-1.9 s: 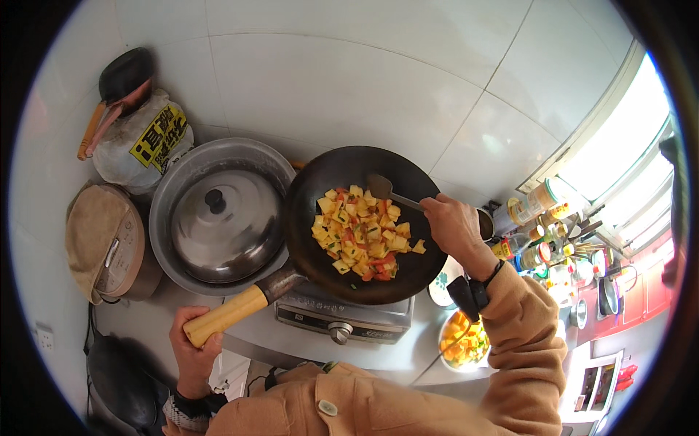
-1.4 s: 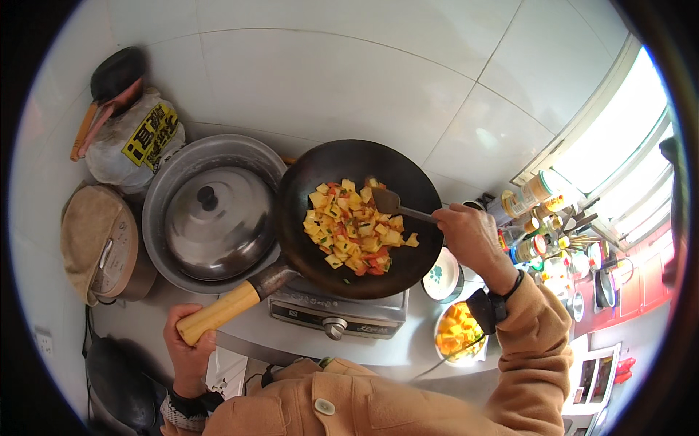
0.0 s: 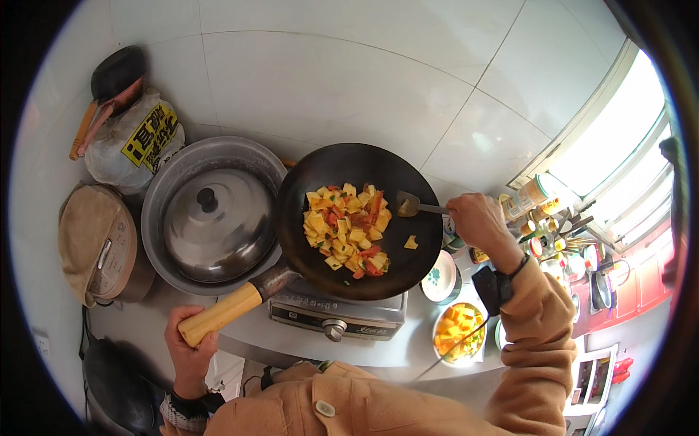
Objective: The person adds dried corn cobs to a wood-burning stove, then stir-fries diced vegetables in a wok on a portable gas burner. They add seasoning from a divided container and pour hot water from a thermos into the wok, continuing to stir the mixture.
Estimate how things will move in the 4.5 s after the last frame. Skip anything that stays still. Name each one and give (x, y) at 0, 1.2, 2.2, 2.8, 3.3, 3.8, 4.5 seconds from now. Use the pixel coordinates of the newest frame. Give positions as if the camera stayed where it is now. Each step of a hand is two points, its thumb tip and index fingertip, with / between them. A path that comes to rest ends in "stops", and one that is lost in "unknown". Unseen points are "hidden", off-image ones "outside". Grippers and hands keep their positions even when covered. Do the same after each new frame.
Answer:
metal spatula: (423, 207) (371, 233) (380, 194) (398, 216) (381, 192) (392, 196) (423, 214)
right hand: (451, 215)/(448, 212) (410, 234)/(407, 233) (416, 203)/(415, 202) (438, 226)/(436, 222) (415, 208)/(411, 206) (425, 204)/(423, 204) (459, 218)/(459, 218)

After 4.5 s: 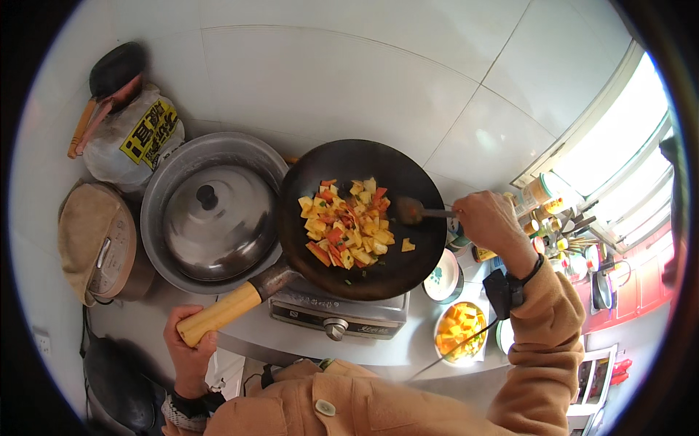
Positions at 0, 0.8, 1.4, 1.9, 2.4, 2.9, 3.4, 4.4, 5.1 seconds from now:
metal spatula: (426, 213) (394, 196) (383, 215) (393, 213) (407, 229) (410, 230) (413, 233) (386, 191) (399, 224)
right hand: (463, 217)/(462, 217) (435, 210)/(433, 207) (423, 223)/(421, 219) (432, 223)/(430, 220) (444, 236)/(442, 234) (453, 243)/(450, 240) (458, 241)/(453, 239) (429, 202)/(425, 200) (448, 240)/(442, 236)

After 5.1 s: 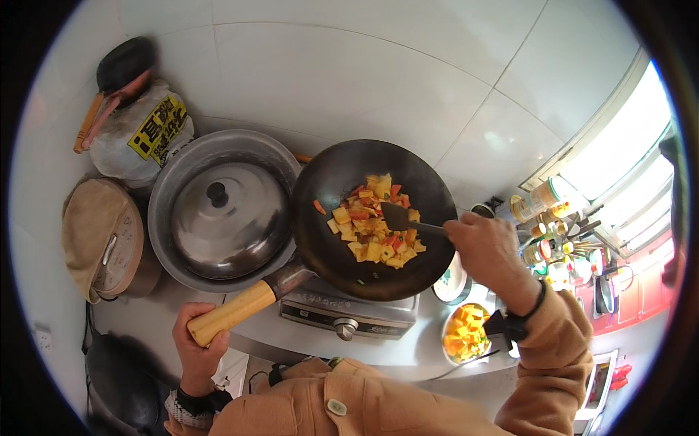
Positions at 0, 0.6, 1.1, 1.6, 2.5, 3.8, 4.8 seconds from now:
metal spatula: (413, 225) (411, 205) (394, 218) (383, 200) (385, 214) (382, 215) (423, 214)
right hand: (461, 242)/(455, 238) (427, 223)/(423, 228) (427, 226)/(426, 226) (418, 203)/(415, 201) (429, 222)/(428, 221) (412, 223)/(411, 224) (460, 223)/(463, 228)

